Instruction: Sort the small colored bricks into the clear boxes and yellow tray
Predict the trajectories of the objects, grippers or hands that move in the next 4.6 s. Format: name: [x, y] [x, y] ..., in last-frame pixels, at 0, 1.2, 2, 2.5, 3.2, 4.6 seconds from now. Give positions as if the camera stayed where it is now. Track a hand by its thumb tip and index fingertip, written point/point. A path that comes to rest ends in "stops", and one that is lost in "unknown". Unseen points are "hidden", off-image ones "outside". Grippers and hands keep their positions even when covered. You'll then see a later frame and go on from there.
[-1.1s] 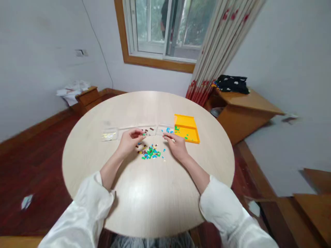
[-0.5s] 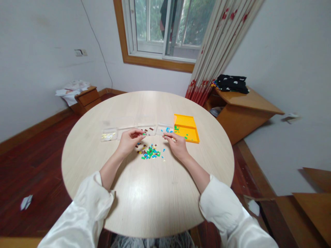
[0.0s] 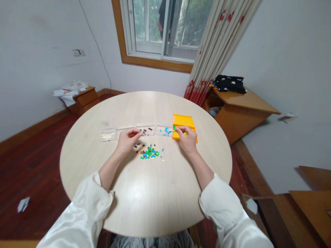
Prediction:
small green brick: [141, 133] [151, 142] [160, 140] [183, 126] hidden hidden
left hand: [144, 134]/[141, 133] [153, 141]/[150, 144] [149, 135]/[147, 145] [138, 138]/[139, 140] [144, 144]/[146, 145] [149, 148]/[151, 151]
right hand: [177, 128]/[175, 130] [156, 144]/[154, 138] [159, 141]/[159, 143] [183, 127]/[181, 126] [187, 126]/[185, 123] [174, 131]/[171, 129]

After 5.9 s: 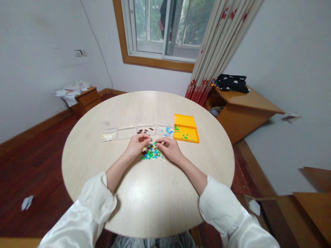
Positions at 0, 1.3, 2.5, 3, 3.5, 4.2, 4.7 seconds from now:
small green brick: [152, 141] [158, 141] [170, 131] [190, 132] [189, 131] hidden hidden
left hand: [153, 140]/[150, 140] [150, 134]/[147, 142] [144, 129]/[139, 140] [143, 129]/[138, 139] [145, 132]/[144, 136] [147, 136]/[147, 133] [152, 139]/[150, 135]
right hand: [157, 144]/[154, 143] [159, 141]/[158, 142] [170, 133]/[169, 133] [194, 124]/[194, 119] [192, 124]/[193, 120] [181, 127]/[179, 126] [169, 134]/[167, 132]

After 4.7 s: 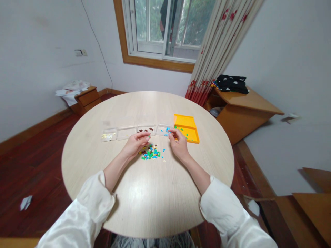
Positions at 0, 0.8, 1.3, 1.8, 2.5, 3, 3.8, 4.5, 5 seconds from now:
small green brick: hidden hidden hidden hidden [150, 140] [144, 133] [140, 132] stops
left hand: [152, 139]/[150, 135] [152, 139]/[152, 138] [150, 143]/[151, 145] [150, 146]/[152, 146] [152, 141]/[150, 141] [145, 133]/[146, 132] [142, 127]/[141, 135] stops
right hand: [169, 134]/[167, 132] [159, 143]/[158, 144] [180, 129]/[179, 135] [190, 126]/[192, 122] [180, 130]/[181, 124] [181, 129]/[180, 125] [179, 130]/[177, 127] stops

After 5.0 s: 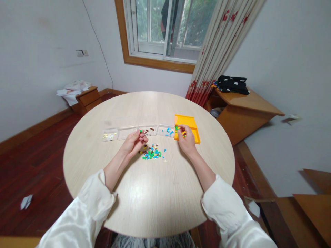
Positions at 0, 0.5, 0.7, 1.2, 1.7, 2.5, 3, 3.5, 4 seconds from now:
small green brick: [141, 131] [141, 131] [142, 132] [142, 133] [141, 132] [152, 140] [160, 137] [168, 134] [188, 127]
left hand: [142, 129]/[142, 132] [143, 130]/[142, 132] [142, 129]/[141, 133] [143, 128]/[140, 135] [142, 129]/[140, 134] [153, 140]/[153, 140] [158, 145]/[153, 149] [150, 133]/[147, 143] [146, 137]/[146, 140]

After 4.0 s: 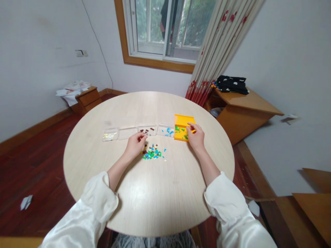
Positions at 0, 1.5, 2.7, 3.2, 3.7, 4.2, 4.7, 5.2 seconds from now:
small green brick: hidden hidden [153, 143] [151, 137] [148, 136] [147, 136] [147, 135] [147, 133]
left hand: [146, 137]/[147, 140] [151, 152]/[156, 153] [155, 144]/[153, 143] [152, 139]/[151, 136] [149, 138]/[149, 135] [148, 137]/[148, 135] [148, 137]/[148, 134] [148, 134]/[148, 134]
right hand: [188, 128]/[187, 124] [178, 131]/[176, 129] [177, 131]/[175, 129] stops

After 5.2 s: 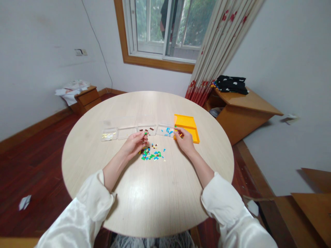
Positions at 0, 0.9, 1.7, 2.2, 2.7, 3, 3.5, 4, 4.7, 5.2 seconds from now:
small green brick: [146, 134] [146, 134] [147, 135] [147, 135] [147, 135] [147, 135] [147, 135] [150, 137] [155, 142] [155, 144]
left hand: [147, 134]/[147, 134] [147, 134]/[146, 135] [148, 135]/[147, 135] [147, 136]/[147, 134] [147, 136]/[146, 134] [147, 136]/[146, 134] [147, 137]/[146, 135] [151, 138]/[149, 137] [157, 145]/[154, 143] [158, 146]/[155, 144]
right hand: [176, 132]/[173, 130] [175, 132]/[173, 130] [175, 132]/[172, 130] [175, 132]/[172, 130] [175, 132]/[172, 130] [175, 132]/[172, 130] [175, 132]/[172, 130] [173, 133]/[170, 131] [156, 144]/[154, 144] [155, 144]/[154, 146]

